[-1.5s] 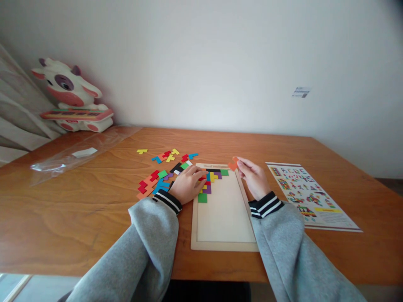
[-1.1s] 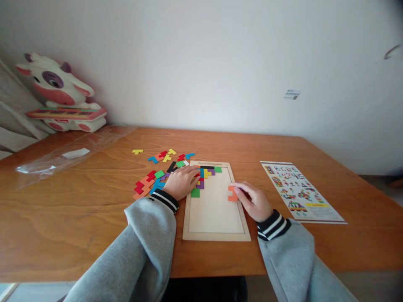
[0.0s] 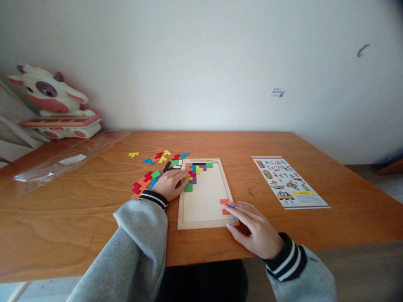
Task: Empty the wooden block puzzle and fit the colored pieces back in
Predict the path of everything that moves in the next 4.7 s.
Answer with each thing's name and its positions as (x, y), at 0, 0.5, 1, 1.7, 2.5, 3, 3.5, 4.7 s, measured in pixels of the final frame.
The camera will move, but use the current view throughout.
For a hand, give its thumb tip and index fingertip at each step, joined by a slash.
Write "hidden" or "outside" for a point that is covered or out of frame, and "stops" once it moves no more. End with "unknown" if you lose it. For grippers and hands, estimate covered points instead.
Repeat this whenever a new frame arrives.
purple puzzle piece: (231, 205) (235, 217) (238, 204) (234, 161) (232, 163) (233, 164) (232, 165) (230, 166)
blue L-shaped puzzle piece: hidden hidden hidden hidden (152, 185) (167, 199) stops
black bar puzzle piece: hidden hidden (167, 187) (160, 187) (159, 188) (159, 188) (163, 188) (175, 192)
left hand: (187, 181)/(190, 176) (185, 179)/(190, 175) (168, 175)/(157, 165) (154, 169)/(154, 165) (151, 168)/(148, 165) (154, 170)/(157, 168) (157, 172)/(155, 167) (154, 176)/(151, 169)
right hand: (231, 223)/(223, 206) (236, 223)/(225, 220) (239, 214)/(232, 208) (233, 162)/(233, 158) (230, 165)/(230, 160) (230, 165)/(230, 160) (229, 166)/(229, 161) (228, 168)/(227, 163)

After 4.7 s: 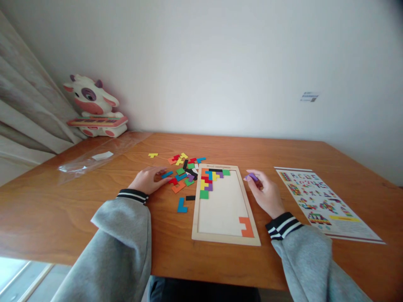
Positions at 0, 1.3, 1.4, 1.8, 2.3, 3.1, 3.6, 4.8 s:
purple puzzle piece: (251, 176) (250, 177) (249, 177) (247, 177) (246, 179) (242, 190) stops
blue L-shaped puzzle piece: (167, 174) (177, 168) (191, 175) (224, 200) (230, 207) (232, 219) (235, 216) (233, 222)
left hand: (171, 178)/(168, 170) (171, 172)/(177, 166) (185, 180)/(192, 174) (223, 209)/(224, 207) (220, 220)/(235, 216) (214, 227)/(236, 225) (225, 227)/(241, 220) (223, 222)/(245, 220)
right hand: (248, 178)/(247, 172) (246, 178)/(244, 173) (245, 178)/(242, 173) (243, 179)/(240, 173) (242, 181)/(239, 174) (235, 195)/(233, 195) (235, 192)/(233, 193) (235, 191)/(233, 193)

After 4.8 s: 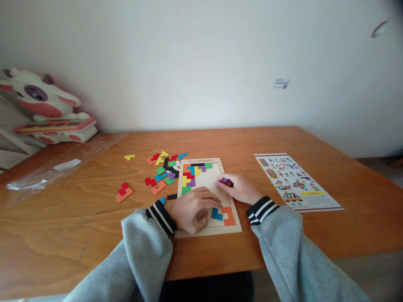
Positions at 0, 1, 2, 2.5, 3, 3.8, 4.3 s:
black bar puzzle piece: (172, 170) (172, 170) hidden hidden hidden (210, 200) (213, 222)
left hand: (205, 216)/(225, 211) (219, 215)/(225, 210) (178, 174)/(176, 171) (177, 172)/(176, 171) (183, 169)/(183, 172) (208, 211)/(212, 194) (208, 222)/(210, 223)

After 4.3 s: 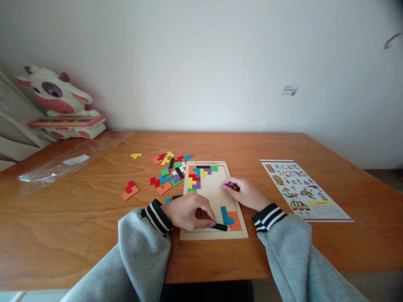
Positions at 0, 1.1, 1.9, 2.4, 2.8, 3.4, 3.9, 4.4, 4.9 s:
purple puzzle piece: (230, 185) (230, 184) (230, 185) (230, 184) (230, 184) (226, 183) (227, 179) stops
green square puzzle piece: (176, 182) (176, 182) (191, 197) (203, 209) (202, 226) stops
left hand: (214, 226)/(216, 227) (207, 190)/(212, 187) (174, 173)/(174, 168) (205, 211)/(207, 206) (205, 221)/(206, 218) (200, 180)/(202, 178) (184, 164)/(182, 161) (199, 174)/(197, 172) (211, 199)/(211, 198)
right hand: (222, 187)/(221, 189) (222, 187)/(221, 189) (222, 187)/(221, 189) (222, 187)/(221, 190) (222, 187)/(221, 189) (226, 184)/(219, 181) (226, 181)/(224, 175) (229, 178)/(225, 172) (225, 180)/(225, 179)

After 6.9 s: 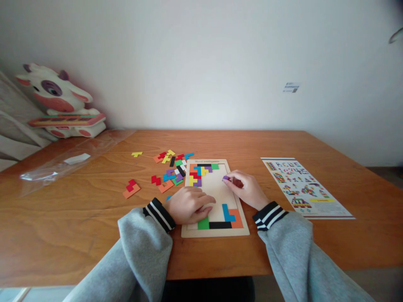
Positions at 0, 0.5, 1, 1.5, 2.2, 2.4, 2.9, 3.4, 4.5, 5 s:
purple puzzle piece: (226, 178) (225, 176) (219, 182) (215, 196) (216, 195) (217, 206) (219, 209) (218, 197) (217, 186) (219, 183)
left hand: (211, 207)/(215, 204) (211, 205)/(215, 202) (209, 199)/(213, 195) (213, 198)/(212, 195) (204, 196)/(208, 195) (202, 191)/(206, 192) (203, 192)/(207, 193) (204, 193)/(208, 193) (212, 200)/(219, 196) (205, 188)/(208, 187)
right hand: (225, 181)/(224, 180) (226, 178)/(224, 171) (222, 183)/(222, 178) (217, 194)/(216, 193) (215, 193)/(217, 189) (211, 204)/(213, 201) (214, 218)/(211, 204) (214, 203)/(213, 196) (221, 186)/(216, 181) (218, 190)/(220, 188)

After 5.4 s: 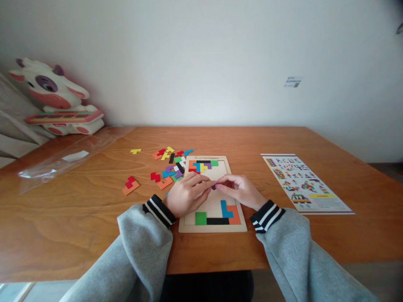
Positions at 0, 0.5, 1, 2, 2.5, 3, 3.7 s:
purple puzzle piece: (215, 186) (213, 201) (212, 204) (218, 213) stops
yellow T-shaped puzzle piece: (164, 156) (164, 156) (164, 156) (164, 156) (163, 162) (163, 166) hidden
left hand: (209, 190)/(219, 184) (209, 191)/(204, 195) (206, 189)/(208, 188) (204, 186)/(207, 186) (171, 164)/(173, 158) (167, 165)/(168, 161) (163, 164)/(162, 168)
right hand: (216, 187)/(214, 187) (212, 198)/(215, 195) (211, 206)/(212, 198) (212, 202)/(214, 208) (212, 197)/(214, 203) stops

